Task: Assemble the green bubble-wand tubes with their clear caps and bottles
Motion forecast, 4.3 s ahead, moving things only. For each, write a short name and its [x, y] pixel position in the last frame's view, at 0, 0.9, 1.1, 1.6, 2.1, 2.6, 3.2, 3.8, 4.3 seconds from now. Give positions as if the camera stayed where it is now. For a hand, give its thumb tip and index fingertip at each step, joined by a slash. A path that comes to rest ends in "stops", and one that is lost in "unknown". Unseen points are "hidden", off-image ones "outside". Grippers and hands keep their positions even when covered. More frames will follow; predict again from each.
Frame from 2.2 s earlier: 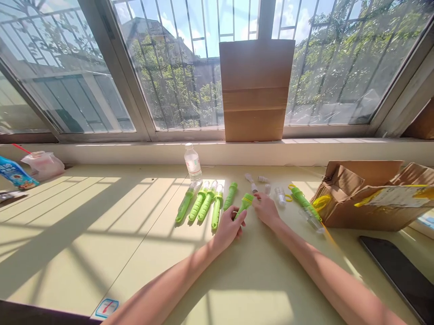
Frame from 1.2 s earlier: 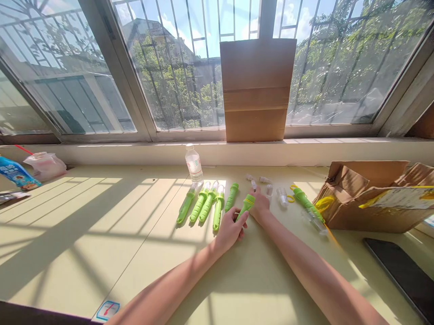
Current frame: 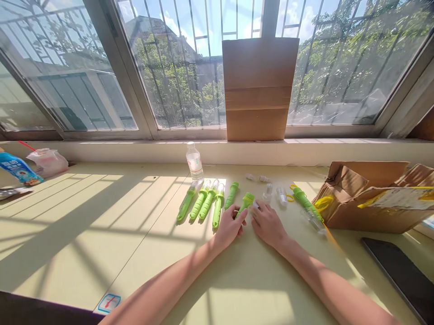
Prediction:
green ribbed tube: [245, 204] [248, 207] [249, 212] [251, 215] [251, 217] [251, 216] [249, 210] stops
small translucent wand insert: [256, 204] [268, 207] [265, 210] [267, 208] [268, 208] [266, 208] [265, 197] stops
left hand: [250, 210]/[245, 214] [251, 214]/[248, 217] [252, 217]/[248, 218] [249, 221]/[247, 218] [249, 223]/[247, 218] [249, 223]/[247, 218] [248, 217]/[246, 214] stops
right hand: [254, 216]/[250, 209] [263, 207]/[269, 195] [264, 201]/[272, 197] [267, 200]/[276, 198] [270, 200]/[269, 201] [268, 200]/[269, 204] [282, 195]/[272, 199] [268, 201]/[269, 189] [264, 204]/[264, 190]

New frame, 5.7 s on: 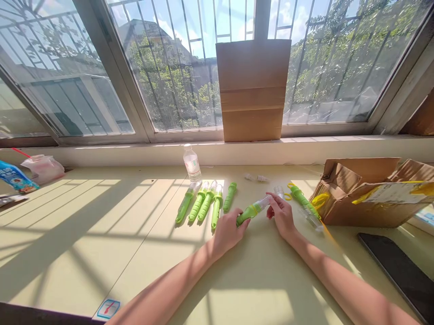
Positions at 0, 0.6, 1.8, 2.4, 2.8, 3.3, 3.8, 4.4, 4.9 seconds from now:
green ribbed tube: [248, 214] [251, 219] [249, 216] [251, 217] [249, 219] [251, 223] stops
clear plastic cap: [265, 202] [270, 209] [264, 206] [266, 211] [264, 213] [268, 216] [265, 215] [262, 217] [263, 219]
left hand: [247, 219]/[244, 217] [250, 225]/[248, 219] [247, 222]/[245, 217] [250, 219]/[247, 225] [250, 223]/[244, 228] [255, 232]/[246, 239] [252, 223]/[241, 234] [250, 224]/[238, 234] [252, 226]/[239, 234]
right hand: [269, 197]/[265, 194] [276, 195]/[271, 205] [270, 196]/[267, 207] [271, 199]/[266, 202] [269, 201]/[268, 209] [274, 202]/[270, 211] [274, 202]/[270, 210] [269, 204]/[271, 216] [265, 205]/[271, 217]

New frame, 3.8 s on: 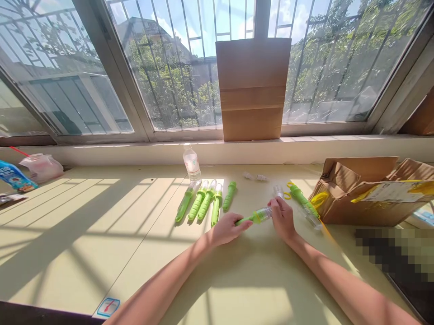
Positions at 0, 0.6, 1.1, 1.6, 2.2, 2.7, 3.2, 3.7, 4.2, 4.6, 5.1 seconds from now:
left hand: [252, 222]/[241, 233] [250, 223]/[238, 233] [251, 226]/[239, 234] [248, 224]/[237, 226] [249, 228]/[235, 232] [246, 223]/[238, 225] [248, 237]/[241, 239] [236, 225]/[236, 226] [239, 227]/[237, 231] [235, 223]/[235, 225] [244, 238]/[238, 239]
right hand: [273, 201]/[270, 209] [268, 203]/[270, 215] [265, 204]/[270, 216] [265, 206]/[265, 215] [268, 215]/[264, 216] [270, 215]/[266, 216] [266, 206]/[267, 211] [270, 217]/[266, 218] [271, 209]/[268, 211] [271, 213]/[267, 215] [267, 207]/[267, 212]

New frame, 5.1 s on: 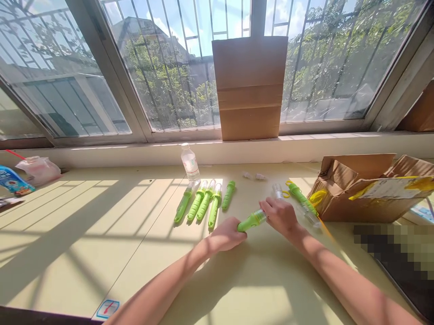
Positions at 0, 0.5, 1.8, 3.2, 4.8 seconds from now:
green ribbed tube: [248, 223] [246, 220] [245, 219] [249, 214] [246, 207]
clear plastic cap: [261, 216] [259, 215] [258, 218] [265, 209] [260, 198]
left hand: [242, 238]/[237, 238] [235, 228]/[234, 230] [234, 223]/[232, 221] [246, 220]/[244, 217] [242, 214]/[242, 215]
right hand: [265, 206]/[266, 211] [267, 210]/[265, 213] [268, 217]/[266, 219] [266, 209]/[272, 188] [264, 207]/[264, 194]

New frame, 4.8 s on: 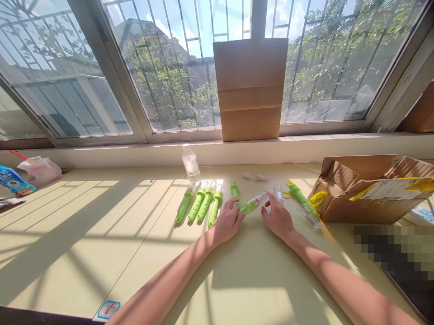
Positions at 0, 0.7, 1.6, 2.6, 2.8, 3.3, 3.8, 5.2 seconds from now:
green ribbed tube: [248, 208] [227, 198] [222, 207] stops
clear plastic cap: [262, 199] [231, 183] [223, 189] stops
green ribbed tube: [235, 191] [237, 202] [246, 195] [243, 194] [244, 194] [245, 195] [245, 194] [246, 206]
small yellow wand ring: [287, 195] [287, 195] [287, 195] hidden hidden hidden [272, 191] [261, 198]
small clear plastic bottle: [314, 221] [314, 221] [314, 221] [306, 215] stops
left hand: [243, 214]/[243, 215] [232, 208]/[232, 194] [239, 219]/[249, 207] [248, 222]/[253, 213] [248, 222]/[250, 215] [247, 221]/[249, 215] [247, 221]/[249, 214] [246, 222]/[243, 221]
right hand: [265, 207]/[265, 195] [256, 217]/[250, 205] [264, 206]/[261, 195] [272, 198]/[276, 190] [272, 198]/[276, 191] [273, 197]/[277, 191] [259, 207]/[256, 198] [266, 205]/[259, 196]

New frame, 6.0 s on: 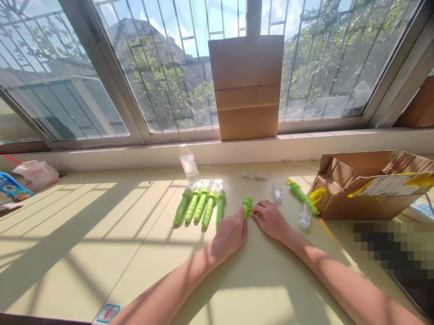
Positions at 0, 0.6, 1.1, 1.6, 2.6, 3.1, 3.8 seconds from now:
green ribbed tube: [246, 209] [252, 205] [258, 208] [253, 206] stops
small yellow wand ring: [254, 212] [263, 201] [268, 202] [263, 197] [263, 197] [262, 198] [262, 201]
right hand: [255, 213]/[254, 215] [266, 196]/[265, 202] [265, 196]/[265, 200] [262, 199]/[258, 198] [260, 201]/[258, 199] [256, 204]/[256, 198] [257, 207]/[264, 201]

